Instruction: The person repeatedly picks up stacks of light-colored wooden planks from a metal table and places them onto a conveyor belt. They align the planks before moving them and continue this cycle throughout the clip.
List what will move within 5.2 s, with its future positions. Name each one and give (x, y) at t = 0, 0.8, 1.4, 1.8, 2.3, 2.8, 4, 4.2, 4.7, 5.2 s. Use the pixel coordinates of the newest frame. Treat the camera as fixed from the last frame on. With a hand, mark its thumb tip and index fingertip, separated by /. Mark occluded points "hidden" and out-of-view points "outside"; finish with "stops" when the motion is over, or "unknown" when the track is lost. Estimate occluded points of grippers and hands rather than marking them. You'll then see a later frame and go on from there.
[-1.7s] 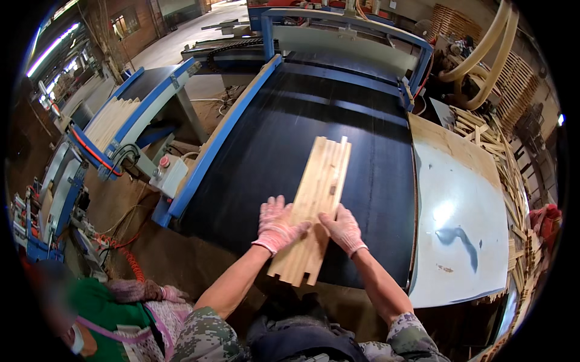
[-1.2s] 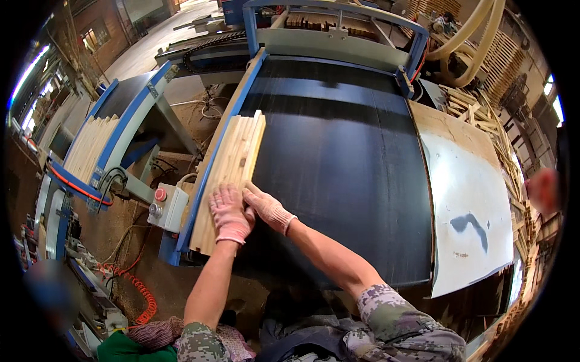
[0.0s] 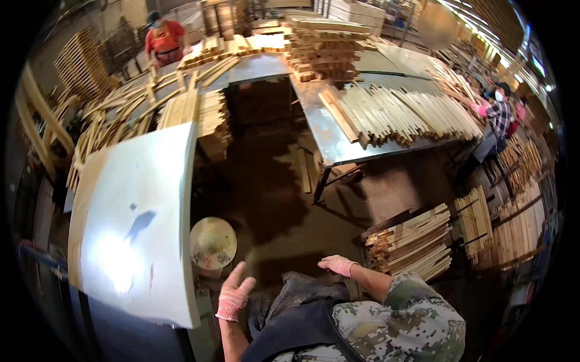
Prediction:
wide batch of wooden planks: (355, 113) (355, 113) (355, 113) (355, 113) (354, 120) (349, 121) (303, 118) (266, 124) (187, 210) (151, 248)
left hand: (251, 281)/(241, 266) (272, 170)/(269, 165) (332, 134)/(320, 136) (329, 125)/(332, 129) (323, 115)/(319, 119) (321, 114)/(311, 111) (288, 125)/(275, 128) (256, 137)/(241, 140) (182, 253)/(178, 255) (136, 282)/(140, 299)
right hand: (319, 264)/(322, 268) (352, 198)/(358, 202) (403, 147)/(414, 151) (403, 136)/(410, 138) (390, 145)/(393, 145) (383, 117)/(385, 118) (355, 112)/(351, 113) (323, 98)/(313, 99) (204, 149)/(197, 156) (151, 191)/(150, 194)

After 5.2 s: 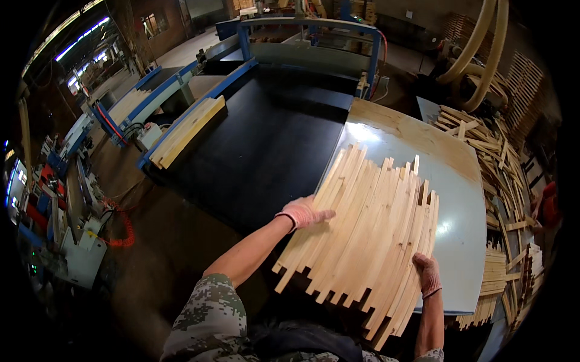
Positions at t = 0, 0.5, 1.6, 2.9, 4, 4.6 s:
wide batch of wooden planks: (364, 233) (282, 172) (235, 151) hidden hidden hidden
left hand: (333, 215)/(317, 201) (251, 157)/(233, 144) (204, 129)/(198, 119) (423, 361)/(426, 353) (479, 339)/(477, 333) (500, 319)/(497, 315)
right hand: (418, 258)/(416, 252) (322, 186)/(328, 181) (234, 218)/(242, 207) outside outside (484, 346)/(477, 350)

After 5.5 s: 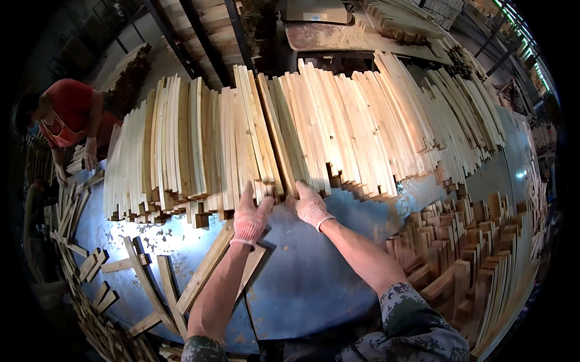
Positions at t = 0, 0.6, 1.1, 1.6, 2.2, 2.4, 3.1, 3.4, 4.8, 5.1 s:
small bundle of wooden strips: (261, 131) (258, 133) (259, 144) (228, 318) outside outside outside outside hidden hidden
few loose wooden planks: (222, 267) (222, 267) (222, 267) (222, 267) (222, 267) (222, 267) (222, 267) (222, 267) (183, 283) (176, 285)
left hand: (269, 201)/(246, 183) (283, 153)/(244, 137) (274, 171)/(238, 152) outside/(213, 333) outside outside outside outside (225, 277)/(207, 247) (217, 257)/(198, 237)
right hand: (288, 199)/(296, 190) (285, 197)/(291, 176) (299, 224)/(303, 202) (297, 282)/(296, 265) outside/(238, 353) outside outside (246, 349)/(242, 344) (358, 208)/(380, 189) (362, 200)/(382, 181)

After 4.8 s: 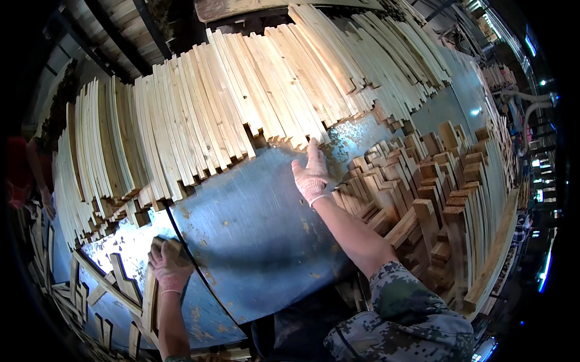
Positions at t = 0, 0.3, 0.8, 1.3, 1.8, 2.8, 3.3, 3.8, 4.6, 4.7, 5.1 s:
wide batch of pale wooden slats: (231, 100) (231, 100) (209, 111) (214, 106) (228, 149) (243, 198) (241, 210) (260, 263) (264, 281) (267, 282) (271, 289)
left hand: (189, 267)/(163, 241) (174, 248)/(152, 234) (187, 198)/(173, 199) (187, 192)/(172, 200) (204, 246)/(192, 250) (195, 257)/(183, 251) (201, 253)/(180, 249) (214, 302)/(200, 297) (209, 308)/(195, 292) (212, 309)/(197, 291) (223, 320)/(214, 299)
right hand: (295, 163)/(314, 139) (298, 154)/(315, 130) (297, 144)/(318, 125) (295, 141)/(315, 121) (315, 196)/(332, 176) (306, 175)/(327, 161) (307, 190)/(336, 175) (323, 251)/(347, 238) (335, 276)/(336, 266) (336, 278)/(334, 271) (336, 285)/(332, 284)

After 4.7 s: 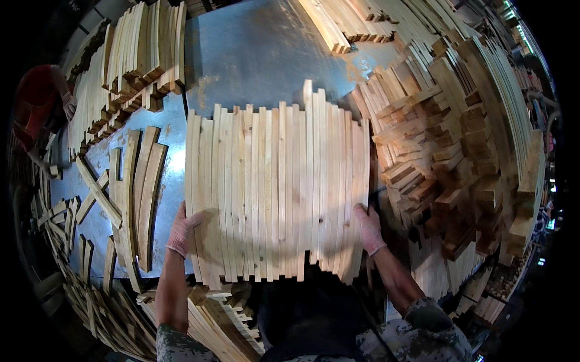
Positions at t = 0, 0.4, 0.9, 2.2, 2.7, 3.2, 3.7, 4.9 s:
wide batch of pale wooden slats: (276, 192) (278, 197) (220, 256) outside outside outside outside outside
left hand: (204, 215)/(194, 199) (212, 227)/(210, 208) (192, 290)/(181, 262) outside outside outside outside outside
right hand: (356, 206)/(354, 203) (356, 209)/(351, 212) (354, 209)/(345, 209) outside outside outside outside outside

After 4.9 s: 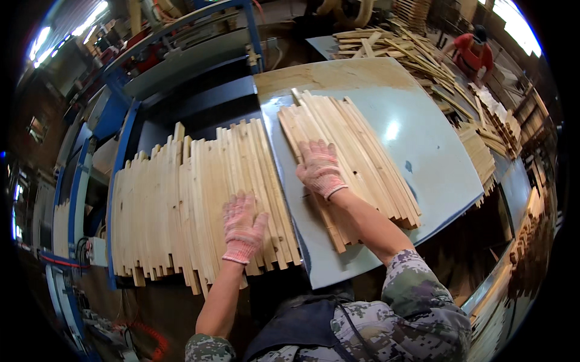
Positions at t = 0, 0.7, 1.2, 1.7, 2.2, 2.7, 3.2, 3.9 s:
wide batch of pale wooden slats: (249, 195) (241, 197) (240, 191) (204, 95) (204, 95) (204, 95) (204, 95) hidden
left hand: (263, 216)/(246, 194) (106, 255)/(89, 253) (105, 264)/(94, 257) (213, 319)/(214, 318) (232, 335)/(232, 332) (233, 331)/(233, 329) (240, 316)/(241, 316) (289, 282)/(289, 285)
right hand: (304, 165)/(305, 143) (287, 188)/(296, 167) (286, 190)/(298, 171) (296, 192)/(309, 171) (295, 199)/(304, 176) (293, 202)/(304, 178) (276, 266)/(279, 247) (360, 325)/(360, 325)

